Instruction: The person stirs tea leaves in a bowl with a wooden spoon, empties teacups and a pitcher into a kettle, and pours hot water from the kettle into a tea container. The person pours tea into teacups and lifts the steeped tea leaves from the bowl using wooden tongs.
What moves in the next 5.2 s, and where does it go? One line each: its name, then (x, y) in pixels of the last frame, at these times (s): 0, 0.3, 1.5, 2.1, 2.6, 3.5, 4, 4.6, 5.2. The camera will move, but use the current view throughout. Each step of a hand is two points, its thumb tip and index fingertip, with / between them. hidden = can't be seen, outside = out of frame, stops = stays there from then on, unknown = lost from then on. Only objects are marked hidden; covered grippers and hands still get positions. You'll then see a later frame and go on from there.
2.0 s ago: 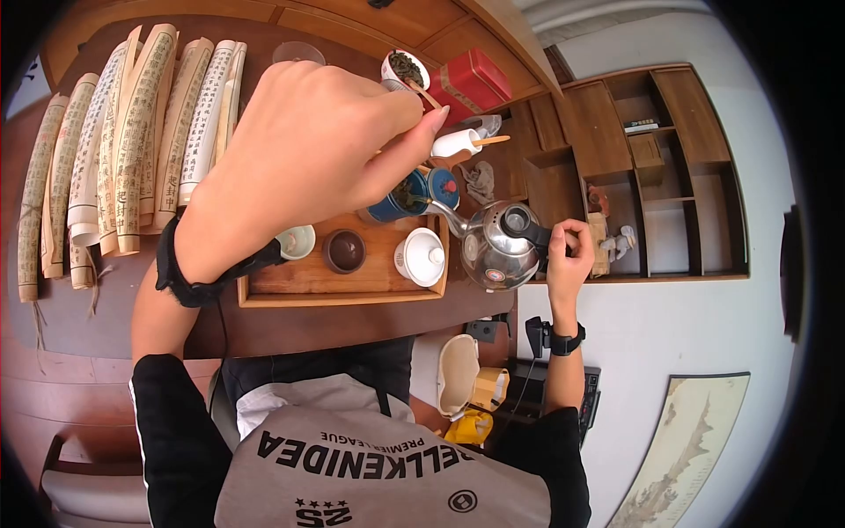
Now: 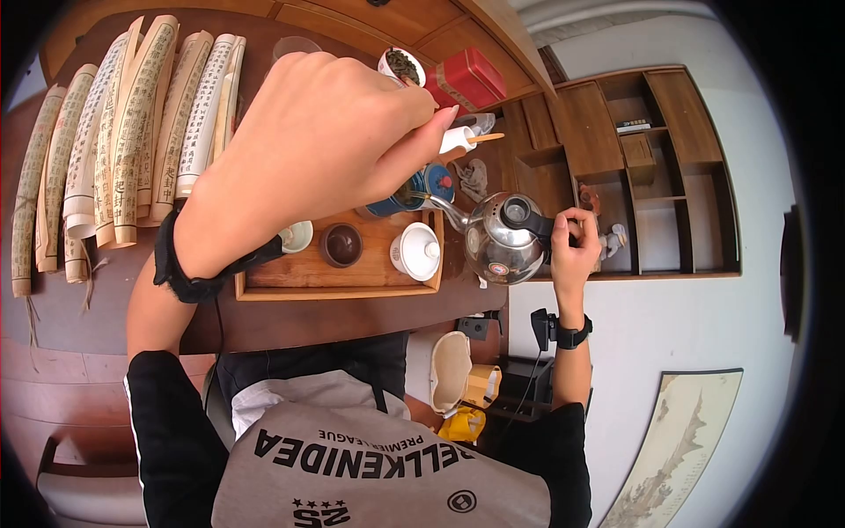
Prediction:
stainless steel gooseneck kettle: (504, 239) (504, 239) (504, 241) (483, 235) stops
blue teapot lid with red knob: (440, 183) (440, 183) (440, 183) (440, 183) (440, 183) (414, 172) (407, 185) stops
left hand: (440, 116)/(363, 139) (443, 116)/(366, 139) (437, 129)/(380, 146) (432, 149)/(394, 163) (472, 194)/(464, 184) (435, 177)/(437, 163) (429, 191)/(430, 177) (428, 193)/(428, 180) (425, 210)/(429, 181)
right hand: (556, 217)/(562, 216) (556, 216)/(560, 217) (555, 236)/(550, 239) (527, 240)/(522, 245) (527, 287)/(530, 280) (439, 306)/(435, 306) (434, 304)/(430, 306) unknown

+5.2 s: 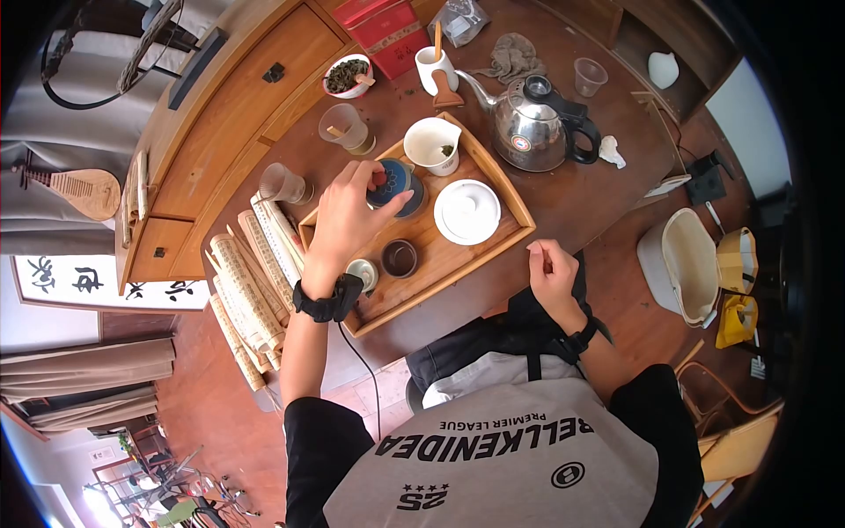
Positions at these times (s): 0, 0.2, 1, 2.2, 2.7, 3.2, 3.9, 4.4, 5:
left hand: (404, 195)/(381, 174) (404, 196)/(380, 172) (410, 205)/(384, 172) (415, 201)/(380, 174) (413, 203)/(379, 173) (412, 202)/(380, 173) (420, 203)/(379, 176) (389, 175)/(371, 176) (387, 174)/(369, 182)

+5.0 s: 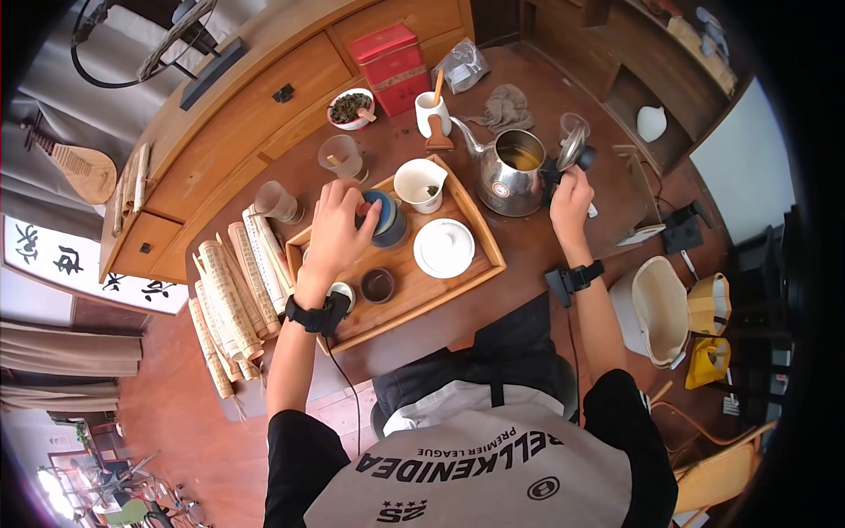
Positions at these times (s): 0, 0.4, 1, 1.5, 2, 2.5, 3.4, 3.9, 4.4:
blue ceramic teapot: (387, 224) (387, 224) (387, 224) (381, 223) (380, 223) (378, 221) (274, 277) (278, 269) (280, 268)
blue teapot lid with red knob: (378, 213) (377, 212) (376, 214) (373, 213) (374, 213) (374, 212) (270, 266) (277, 257) (281, 258)
left hand: (377, 206)/(359, 211) (379, 204)/(361, 210) (389, 217)/(367, 189) (396, 238)/(371, 189) (394, 244)/(371, 192) (395, 238)/(372, 192) (288, 287)/(268, 248) (292, 282)/(275, 245) (294, 280)/(281, 245)
right hand: (571, 167)/(561, 161) (563, 158)/(557, 167) (549, 154)/(556, 163) stops

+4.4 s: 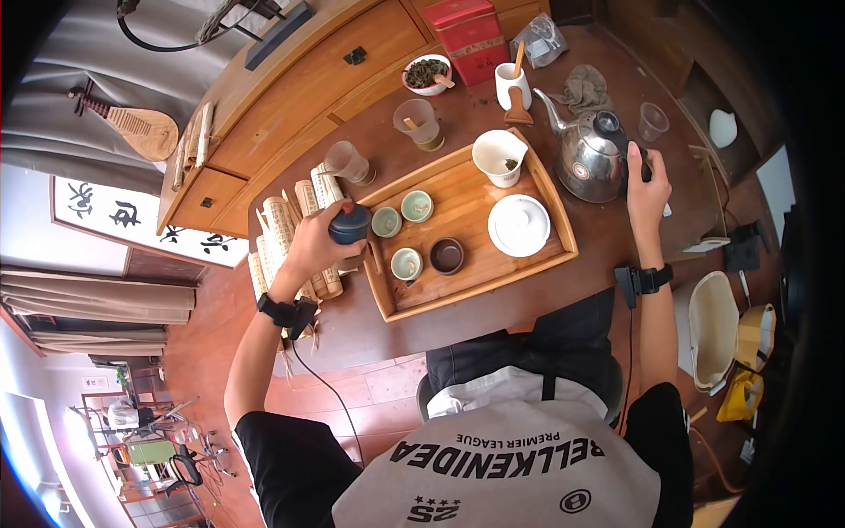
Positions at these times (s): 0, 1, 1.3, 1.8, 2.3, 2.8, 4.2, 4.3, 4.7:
blue ceramic teapot: (347, 228) (353, 221) (354, 220) (353, 223) (353, 223) (354, 223) (383, 213) stops
blue teapot lid with red knob: (350, 218) (357, 211) (359, 210) (359, 214) (360, 214) (362, 213) (391, 203) stops
left hand: (361, 242)/(350, 205) (367, 236)/(358, 200) (368, 234)/(358, 201) (367, 238)/(359, 204) (367, 238)/(358, 204) (368, 238)/(360, 205) (393, 229)/(389, 193) (395, 229)/(391, 192) (398, 229)/(396, 190)

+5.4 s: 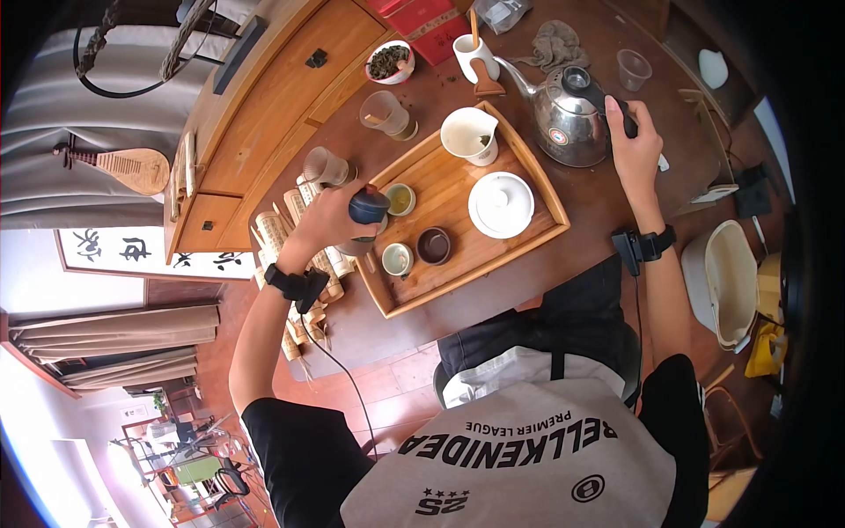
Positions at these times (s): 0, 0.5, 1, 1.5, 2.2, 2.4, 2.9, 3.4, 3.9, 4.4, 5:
blue ceramic teapot: (366, 209) (366, 210) (359, 209) (349, 251) (370, 269) (370, 270) (370, 270) (369, 269) (367, 268) (361, 263) (405, 256)
blue teapot lid with red knob: (371, 199) (371, 199) (360, 196) (353, 240) (376, 259) (378, 260) (377, 260) (376, 260) (374, 257) (363, 249) (415, 246)
left hand: (376, 227)/(370, 189) (376, 227)/(370, 190) (375, 224)/(362, 184) (364, 266)/(352, 223) (376, 284)/(376, 247) (377, 286)/(378, 251) unknown

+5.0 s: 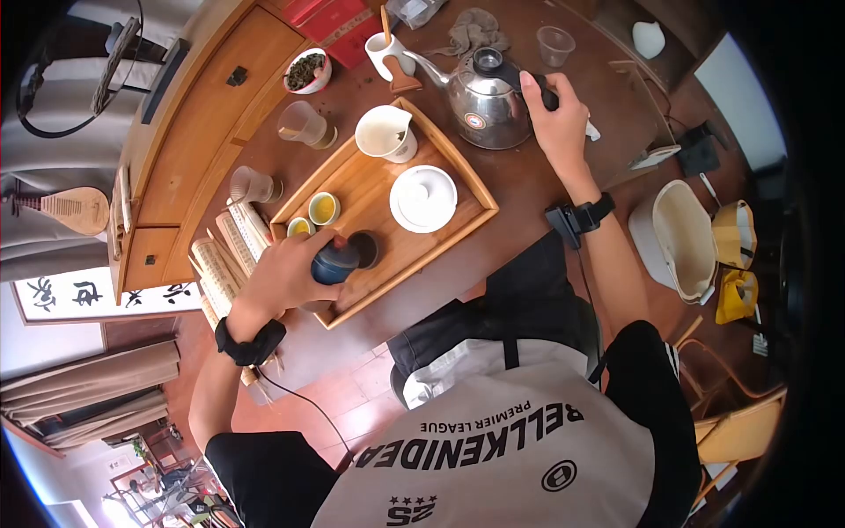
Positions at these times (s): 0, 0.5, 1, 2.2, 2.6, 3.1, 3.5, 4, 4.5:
blue ceramic teapot: (331, 265) (335, 259) (336, 258) (338, 260) (340, 257) (329, 255) (296, 236) (325, 190) (340, 184)
blue teapot lid with red knob: (339, 253) (346, 249) (347, 250) (349, 251) (350, 249) (338, 245) (298, 220) (324, 176) (338, 172)
left hand: (336, 288)/(336, 247) (339, 284)/(344, 244) (337, 281)/(342, 243) (335, 281)/(342, 245) (337, 279)/(346, 241) (330, 281)/(335, 240) (315, 252)/(300, 206) (351, 199)/(318, 156) (367, 197)/(319, 146)

